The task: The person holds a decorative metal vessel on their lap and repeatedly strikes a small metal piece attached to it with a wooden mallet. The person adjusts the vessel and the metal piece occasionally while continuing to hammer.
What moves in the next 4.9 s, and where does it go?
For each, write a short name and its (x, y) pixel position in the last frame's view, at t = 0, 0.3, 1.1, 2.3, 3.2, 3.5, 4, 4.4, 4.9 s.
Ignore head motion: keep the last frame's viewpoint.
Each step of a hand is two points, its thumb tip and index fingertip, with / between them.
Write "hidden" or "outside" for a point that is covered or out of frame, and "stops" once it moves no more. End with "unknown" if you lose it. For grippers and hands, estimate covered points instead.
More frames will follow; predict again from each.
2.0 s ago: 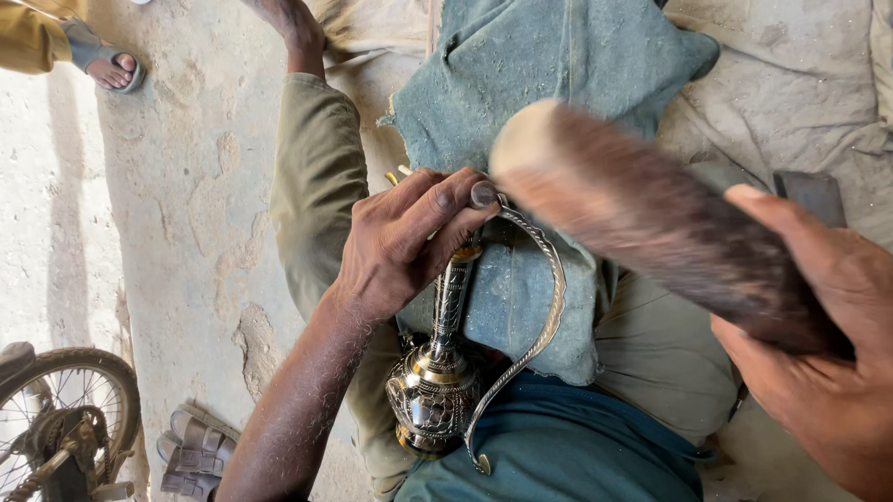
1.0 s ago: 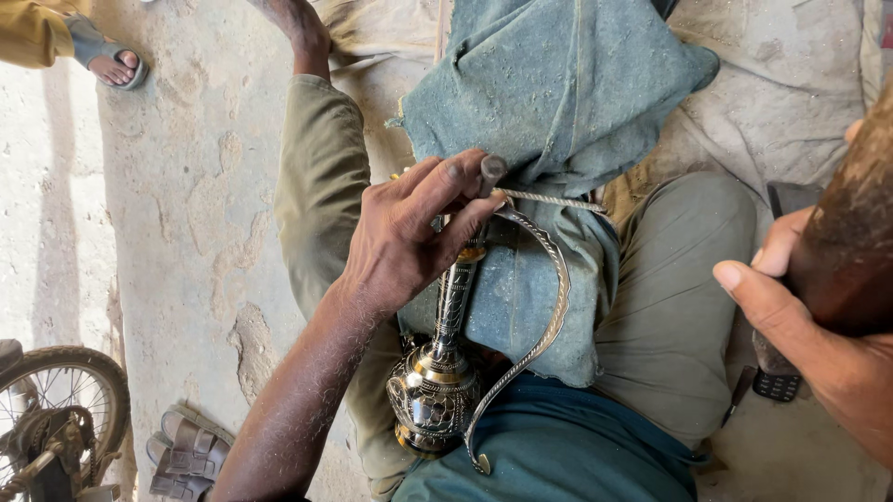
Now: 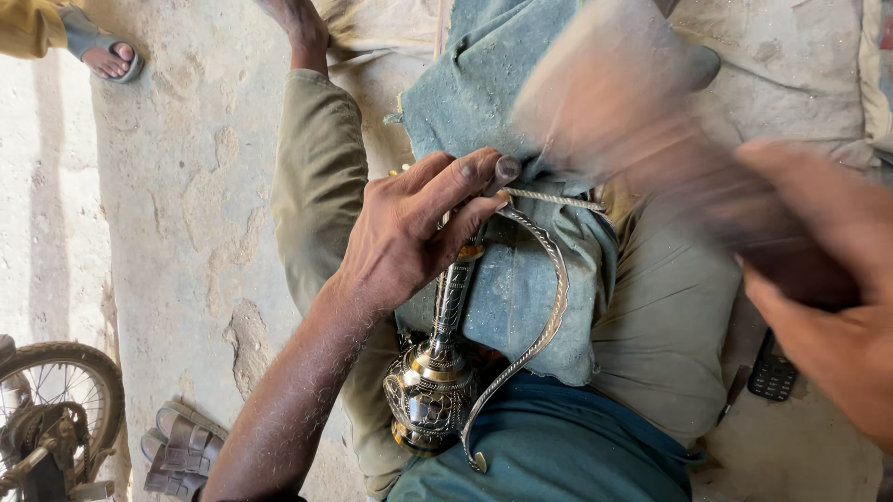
wooden mallet: (691, 174) (673, 197) (818, 310) (833, 139) (707, 142) (804, 134) (830, 159) (834, 126) (686, 145)
engraved metal ewer with curved handle: (445, 336) (436, 336) (438, 342) (434, 339) (433, 341) (430, 342) stops
left hand: (502, 208)/(502, 153) (489, 214)/(491, 164) (491, 216)/(487, 166) (493, 216)/(492, 155) (491, 216)/(490, 164) (488, 217)/(486, 167) (492, 216)/(490, 163) (487, 218)/(484, 160) (486, 212)/(483, 159)
right hand: (730, 265)/(736, 186) (740, 284)/(761, 204) (750, 333)/(774, 288) (764, 253)/(765, 206) (754, 233)/(761, 185) (771, 241)/(754, 187) (755, 225)/(748, 166) (777, 237)/(786, 212) (773, 215)/(763, 176)

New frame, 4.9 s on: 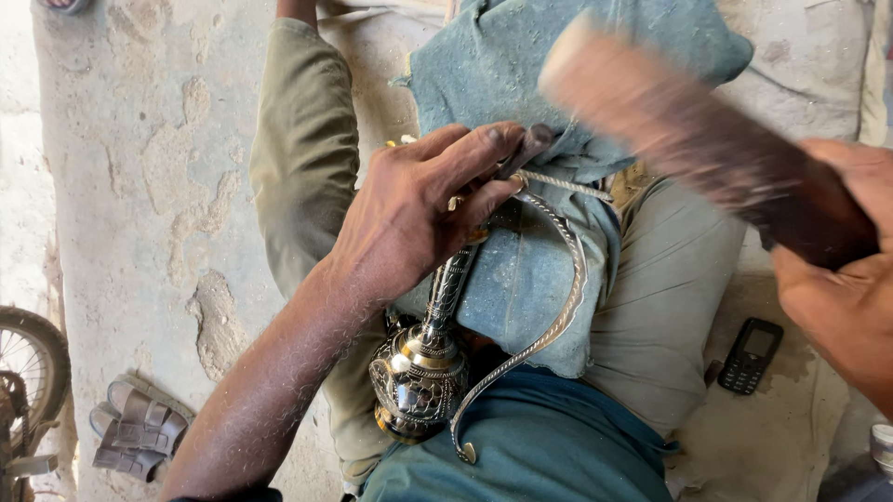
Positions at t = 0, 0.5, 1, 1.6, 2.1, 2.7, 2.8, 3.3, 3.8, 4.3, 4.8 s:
wooden mallet: (705, 146) (723, 138) (700, 151) (859, 208) (730, 307) (889, 277) (884, 304) (755, 194) (866, 181) (741, 228) (863, 234)
small metal chisel: (527, 148) (517, 158) (522, 152) (527, 169) (310, 226) (550, 125) (554, 134) (564, 156) (571, 154) (574, 160) (580, 167)
left hand: (517, 188)/(524, 129) (511, 194)/(514, 144) (516, 193)/(519, 134) (508, 208)/(521, 153) (348, 237)/(325, 217) (535, 181)/(537, 125) (542, 181)/(538, 130) (539, 191)/(572, 126) (540, 196)/(580, 130) (549, 194)/(590, 132) (548, 195)/(604, 134)
right hand: (778, 225)/(775, 186) (789, 221)/(804, 210) (775, 232)/(772, 185) (769, 254)/(783, 215) (678, 360)/(696, 320) (765, 359)/(793, 284) (769, 344)/(799, 283) (742, 324)/(787, 282) (732, 320)/(780, 291) (734, 323)/(773, 287) (729, 333)/(764, 307)

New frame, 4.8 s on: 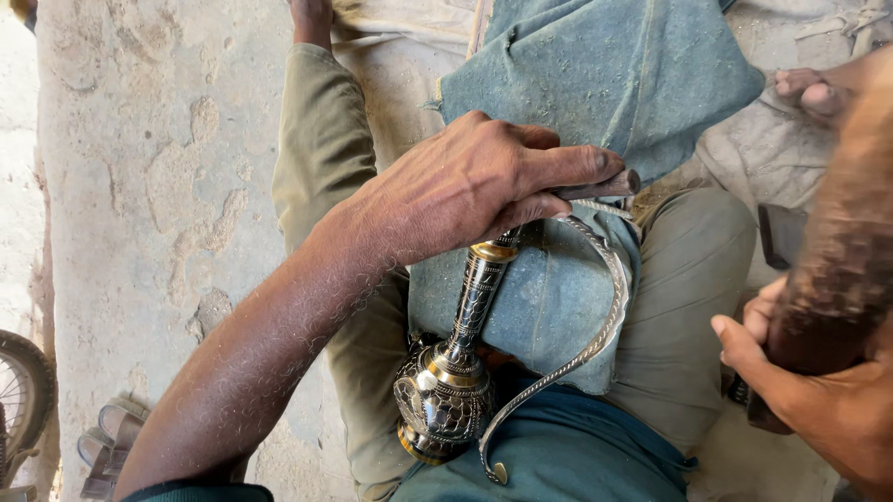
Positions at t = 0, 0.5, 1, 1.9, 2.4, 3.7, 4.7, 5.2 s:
wooden mallet: (840, 251) (730, 263) (739, 327) (791, 164) (820, 151) (816, 165) (818, 193) (819, 202)
small metal chisel: (600, 187) (595, 191) (480, 162) (542, 180) (547, 184) (578, 192) (535, 161) (563, 172)
engraved metal ewer with curved handle: (460, 342) (460, 338) (464, 339) (457, 338) (461, 338) (480, 329) (482, 330) (483, 323)
left hand: (571, 212)/(621, 157) (573, 210)/(618, 159) (504, 199)/(500, 158) (531, 223)/(544, 160) (534, 220)/(549, 160) (556, 224)/(586, 167) (546, 203)/(540, 144) (554, 207)/(560, 152)
right hand: (724, 343)/(755, 318) (736, 352)/(763, 331) (666, 323)/(695, 300) (822, 287)/(827, 283) (832, 285)/(843, 261) (765, 249)/(726, 272) (769, 234)/(757, 236) (764, 267)/(771, 268)

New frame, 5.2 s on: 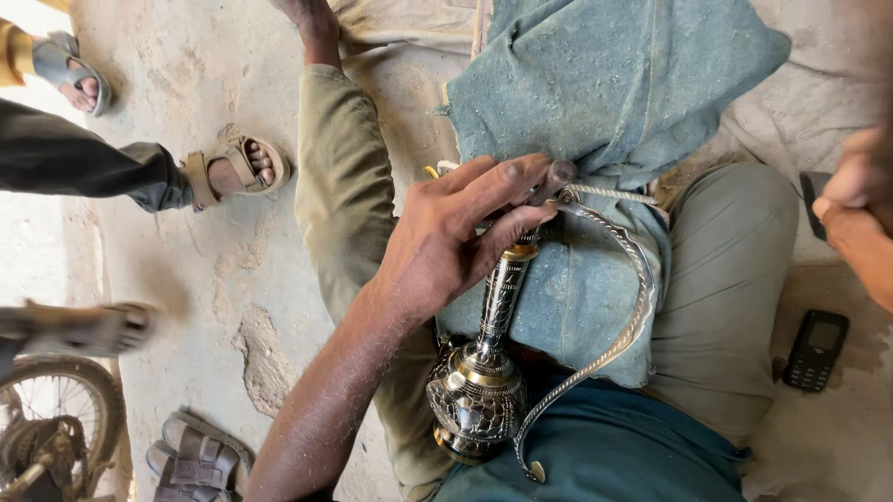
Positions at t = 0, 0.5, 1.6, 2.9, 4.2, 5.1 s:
wooden mallet: (882, 153) (892, 263) (781, 312) hidden (577, 97) (604, 147)
small metal chisel: (553, 181) (537, 167) (435, 214) (422, 196) (451, 192) (463, 191)
engraved metal ewer with curved handle: (490, 342) (486, 343) (450, 341) (455, 350) (457, 360) (462, 367)
left hand: (548, 219)/(547, 161) (550, 202)/(546, 146) (448, 240)/(438, 201) (458, 215)/(441, 205) (490, 202)/(443, 181) (497, 207)/(457, 184)
right hand: (820, 234)/(829, 233) (818, 280)/(840, 287) (738, 277)/(755, 273) unknown

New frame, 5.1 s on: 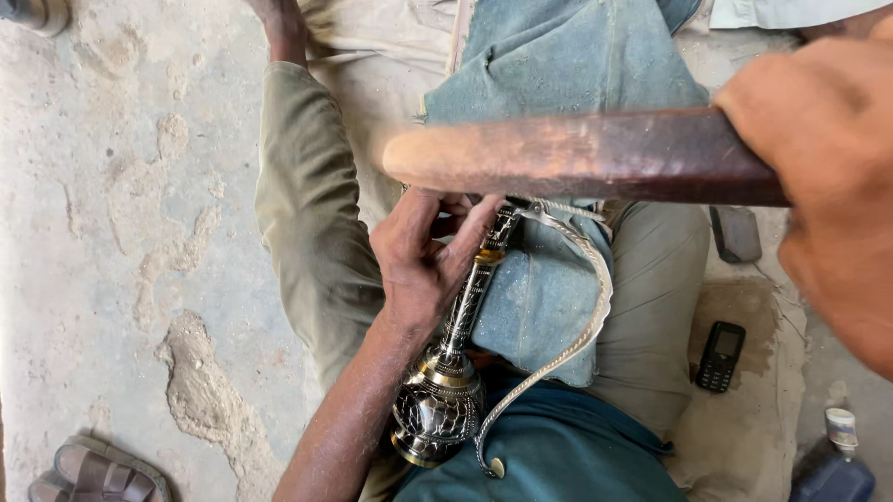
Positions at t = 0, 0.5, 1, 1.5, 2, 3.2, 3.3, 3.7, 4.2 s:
wooden mallet: (600, 155) (612, 134) (698, 88) (652, 112) hidden (843, 166) (835, 254) (727, 203) (692, 226)
small metal chisel: (466, 186) (472, 186) (479, 181) (488, 179) (441, 184) (519, 200) (534, 193) (556, 189) (547, 194)
engraved metal ewer with curved handle: (453, 349) (454, 349) (455, 352) (458, 346) (447, 353) (459, 367) (465, 365) (477, 352) (465, 344)
left hand: (494, 204)/(462, 179) (498, 205)/(469, 178) (506, 207)/(481, 156) (506, 214)/(486, 169) (476, 205)/(451, 191) (529, 235)/(513, 197) (539, 235)/(531, 181) (551, 225)/(561, 175) (536, 218)/(533, 188)
right hand: (750, 180)/(689, 91) (761, 156)/(762, 106) (761, 165)/(765, 123) (762, 159)/(774, 121) (739, 160)/(757, 126) (743, 235)/(784, 218) (744, 279)/(783, 255) (728, 312)/(747, 292) (749, 297)/(767, 283)

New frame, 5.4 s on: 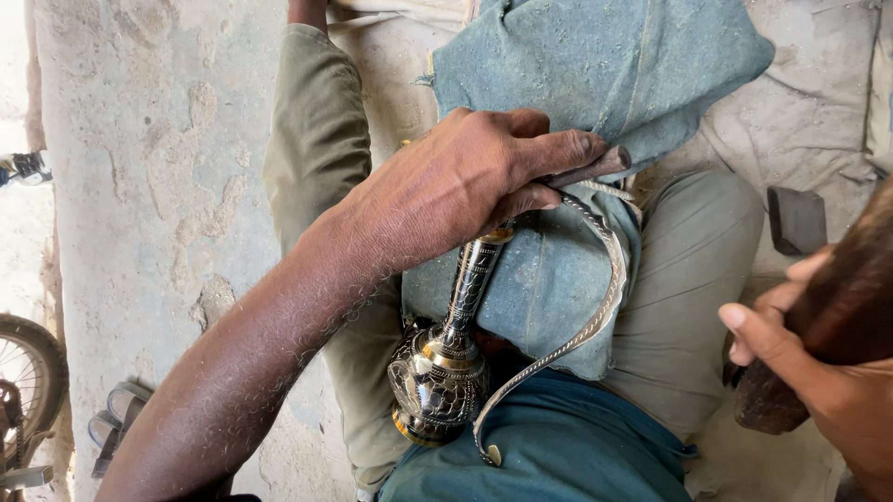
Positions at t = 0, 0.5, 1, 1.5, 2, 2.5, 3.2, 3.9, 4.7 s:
wooden mallet: (830, 307) (716, 237) (877, 255) (675, 158) (668, 159) (629, 159) (654, 116) (814, 65) (727, 142)
small metal chisel: (592, 167) (588, 175) (462, 167) hidden hidden hidden (506, 160) (512, 163) (524, 171)
engraved metal ewer with curved handle: (453, 328) (453, 329) (464, 327) (465, 327) (468, 323) (473, 325) (470, 324) (465, 331) (459, 340)
left hand: (562, 201)/(602, 146) (566, 209)/(608, 147) (503, 179)/(468, 161) (509, 179)/(476, 147) (511, 174)/(482, 147) (525, 181)/(497, 143) (532, 178)/(507, 139) (529, 193)/(516, 135) (532, 198)/(516, 156)
right hand: (730, 324)/(760, 304) (729, 326)/(750, 297) (795, 281)/(803, 252) (871, 200)/(839, 154) (861, 222)/(813, 120) (858, 252)/(820, 127) (861, 217)/(836, 174) (845, 216)/(815, 155) outside/(879, 42)

